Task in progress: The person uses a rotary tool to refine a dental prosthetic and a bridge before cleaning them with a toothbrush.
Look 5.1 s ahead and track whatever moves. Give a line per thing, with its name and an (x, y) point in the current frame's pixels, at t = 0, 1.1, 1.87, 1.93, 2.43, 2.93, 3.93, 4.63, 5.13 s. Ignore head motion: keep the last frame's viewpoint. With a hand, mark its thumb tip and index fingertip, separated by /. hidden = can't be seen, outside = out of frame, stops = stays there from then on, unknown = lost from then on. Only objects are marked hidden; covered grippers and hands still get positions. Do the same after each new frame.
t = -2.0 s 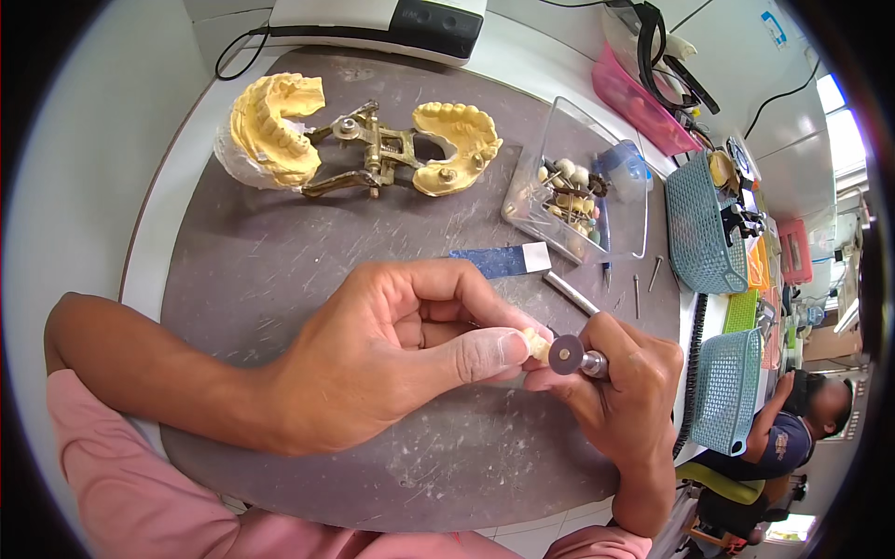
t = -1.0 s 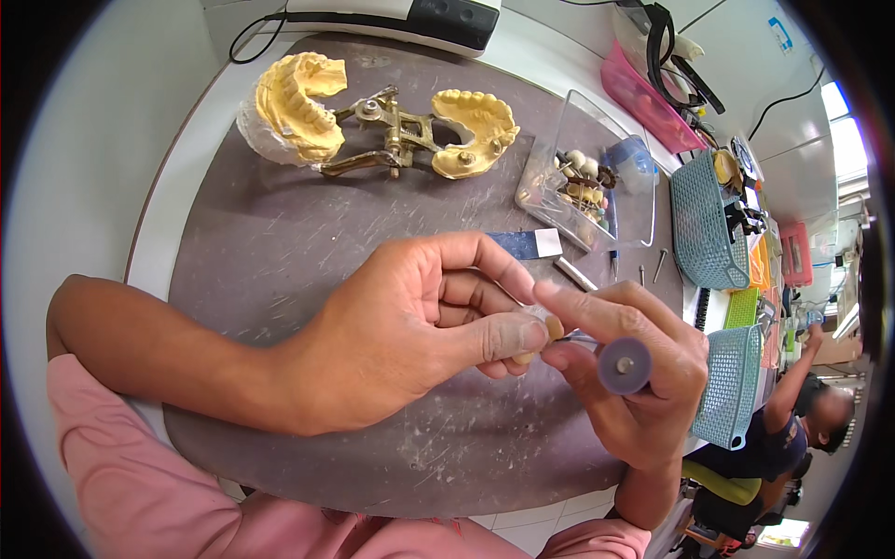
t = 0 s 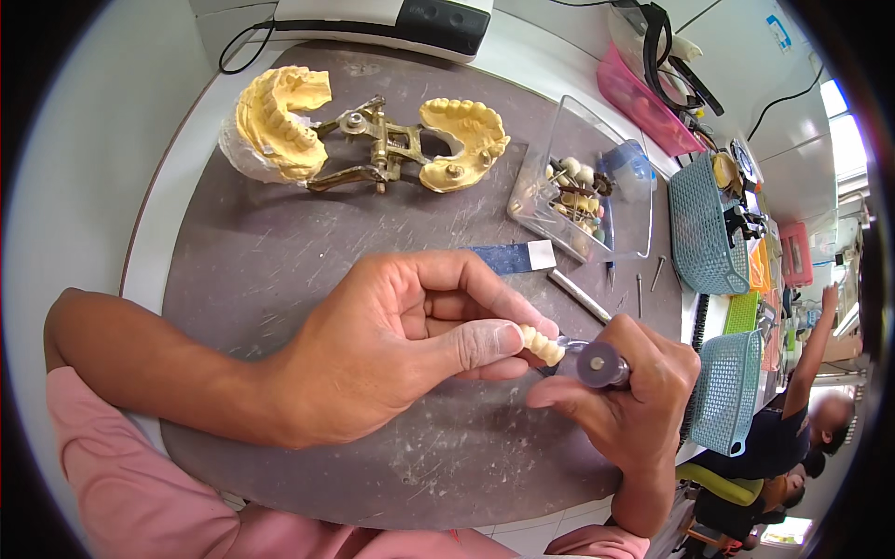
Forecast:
ivory dental bridge: (541, 345) (532, 350) (531, 349) (531, 349) (532, 348) (534, 349) (539, 351) (518, 378) (547, 343)
black and silver rotary handpiece: (618, 372) (589, 369) (589, 370) (589, 370) (590, 370) (591, 371) (602, 370) (622, 405) (651, 397)
dark cutting disc on mandrel: (597, 363) (552, 362) (551, 362) (551, 362) (553, 363) (554, 365) (572, 364) (617, 396) (648, 390)
left hand: (517, 333)/(524, 322) (519, 348)/(521, 338) stops

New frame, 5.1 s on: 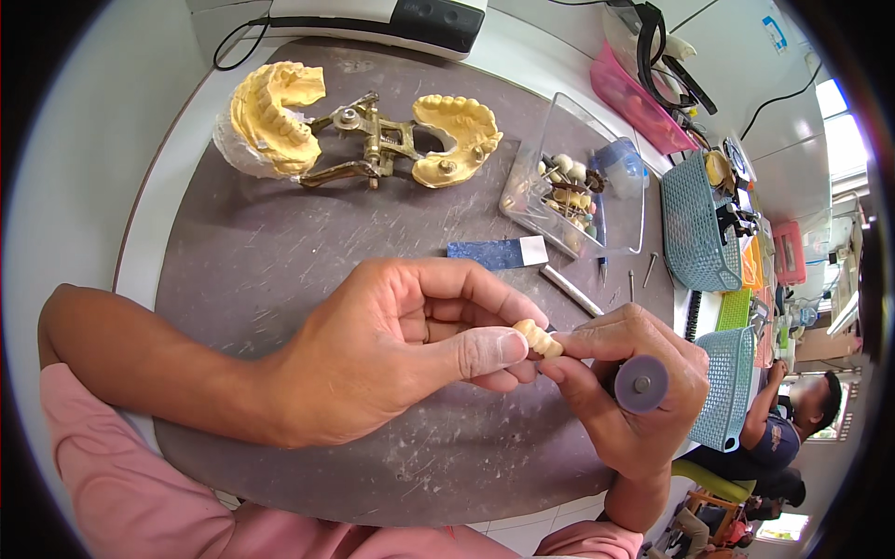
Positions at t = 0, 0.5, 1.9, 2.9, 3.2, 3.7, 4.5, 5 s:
black and silver rotary handpiece: (643, 391) (606, 361) (591, 361) (590, 362) (592, 363) (590, 363) (588, 366) (585, 374)
dark cutting disc on mandrel: (640, 384) (577, 352) (558, 351) (556, 354) (558, 353) (554, 353) (553, 359) (548, 372)
left hand: (514, 343)/(536, 323) (512, 350)/(520, 324) (513, 361)/(518, 332) stops
right hand: (545, 367)/(561, 342) (505, 391)/(598, 366) (503, 387)/(591, 374) (506, 383)/(591, 373) (506, 385)/(590, 374) (502, 385)/(588, 374) (505, 383)/(591, 376) (507, 381)/(582, 372)

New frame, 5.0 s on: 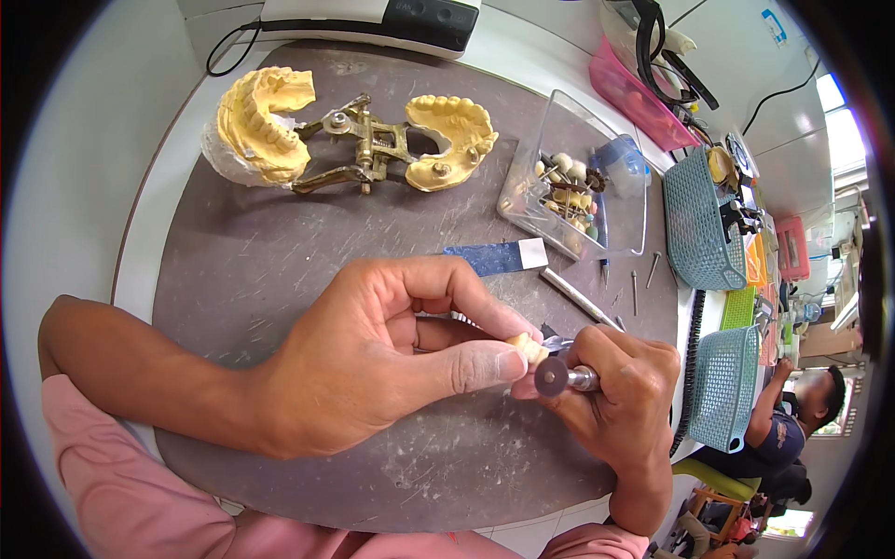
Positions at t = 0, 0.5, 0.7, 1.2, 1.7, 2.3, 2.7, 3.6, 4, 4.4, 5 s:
black and silver rotary handpiece: (587, 379) (592, 371) (588, 369) (592, 367) (583, 366) (583, 366) (585, 369) (610, 365) (596, 365) stops
dark cutting disc on mandrel: (550, 377) (556, 361) (552, 360) (557, 355) (545, 355) (547, 353) (547, 358) (581, 351) (563, 352) stops
left hand: (508, 368)/(511, 341) (506, 354)/(505, 326) (507, 359)/(506, 331) (507, 350)/(509, 329) (510, 360)/(512, 333) (510, 365)/(512, 338) (507, 367)/(512, 340) (503, 345)/(516, 320) (506, 353)/(514, 325) (507, 359)/(512, 329) (508, 362)/(512, 332)
right hand: (508, 387)/(584, 377) (505, 387)/(585, 370) (507, 383)/(582, 371) (510, 380)/(593, 376) (504, 381)/(584, 376) (505, 378)/(585, 374) (508, 380)/(585, 373) (517, 379)/(596, 362) (515, 377)/(591, 371) (510, 377)/(588, 372) unknown

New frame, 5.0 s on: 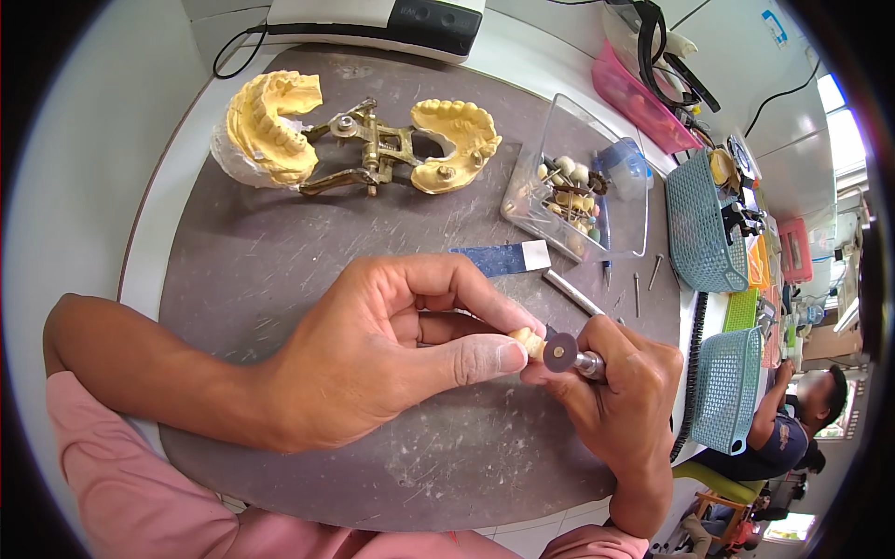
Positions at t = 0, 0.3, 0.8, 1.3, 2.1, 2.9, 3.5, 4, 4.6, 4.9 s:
black and silver rotary handpiece: (594, 366) (594, 366) (595, 364) (602, 364) (613, 365) (620, 366) (614, 367) (610, 369) stops
dark cutting disc on mandrel: (560, 352) (561, 352) (563, 352) (572, 351) (587, 351) (599, 348) (590, 349) (586, 353) (582, 357) (579, 357)

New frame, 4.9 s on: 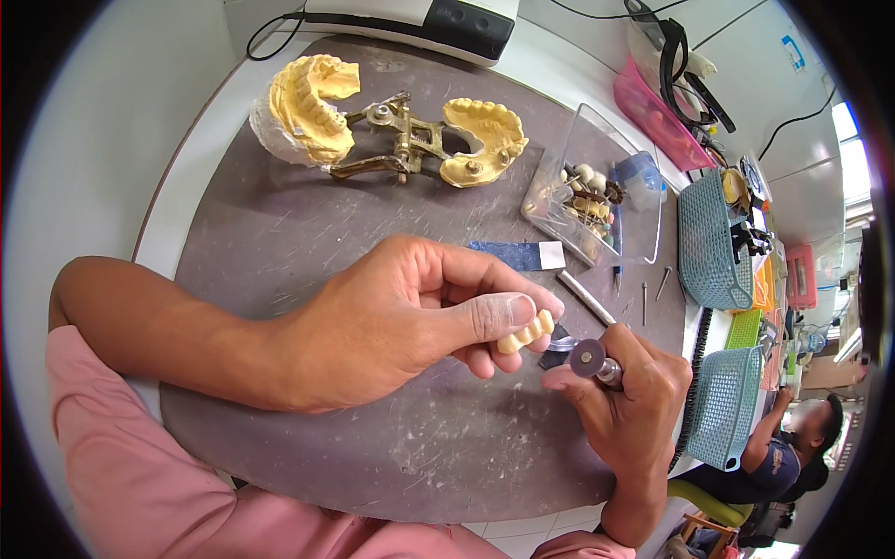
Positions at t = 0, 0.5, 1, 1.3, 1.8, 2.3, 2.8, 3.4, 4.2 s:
ivory dental bridge: (526, 333) (526, 335) (527, 337) (522, 359) (515, 391) (497, 348) stops
black and silver rotary handpiece: (610, 373) (609, 374) (610, 372) (614, 371) (702, 340) (712, 425) (662, 463) (666, 445) (653, 456)
dark cutting disc on mandrel: (586, 358) (585, 358) (586, 356) (590, 355) (757, 231) (798, 313) (770, 376) (727, 352) hidden
right hand: (530, 386)/(598, 376) (530, 387)/(599, 375) (529, 388)/(601, 377) (532, 385)/(604, 375) (720, 286)/(703, 292) (762, 403)/(728, 340) (688, 483)/(663, 419) (665, 461)/(669, 410) (694, 302)/(698, 295)

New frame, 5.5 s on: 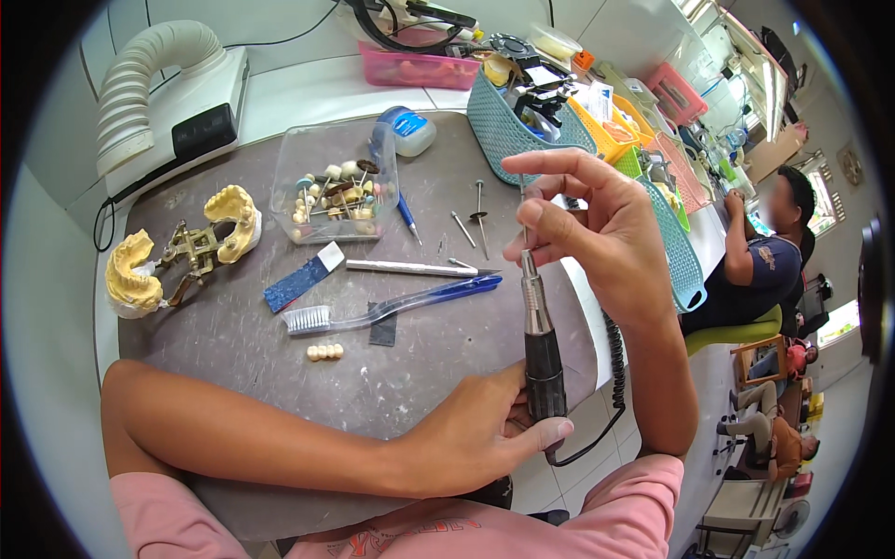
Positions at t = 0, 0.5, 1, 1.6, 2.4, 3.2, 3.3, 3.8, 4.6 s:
ivory dental bridge: (324, 352) (324, 352) (324, 352) (324, 352) (324, 352) (383, 395) (385, 397) (421, 421) (433, 435)
black and silver rotary handpiece: (541, 352) (548, 352) (548, 353) (510, 342) (477, 486) (596, 475) (596, 474) (530, 504) (511, 506)
thin metal bur: (523, 196) (527, 223) (523, 237) (459, 209) hidden (506, 432) (508, 424) (455, 430) (454, 434)
left hand: (565, 429)/(552, 395) (564, 429)/(555, 397) (566, 428)/(556, 394) (553, 405)/(540, 389) (513, 445)/(545, 437) (320, 352)/(348, 330) (319, 351)/(346, 330) (414, 439)/(433, 401) (423, 459)/(444, 413)
right hand: (528, 206)/(510, 164) (530, 214)/(509, 196) (524, 228)/(507, 216) (486, 348)/(536, 319) (488, 547)/(427, 538) (546, 470)/(538, 436) (534, 458)/(542, 431) (454, 462)/(483, 446) (448, 482)/(480, 457)

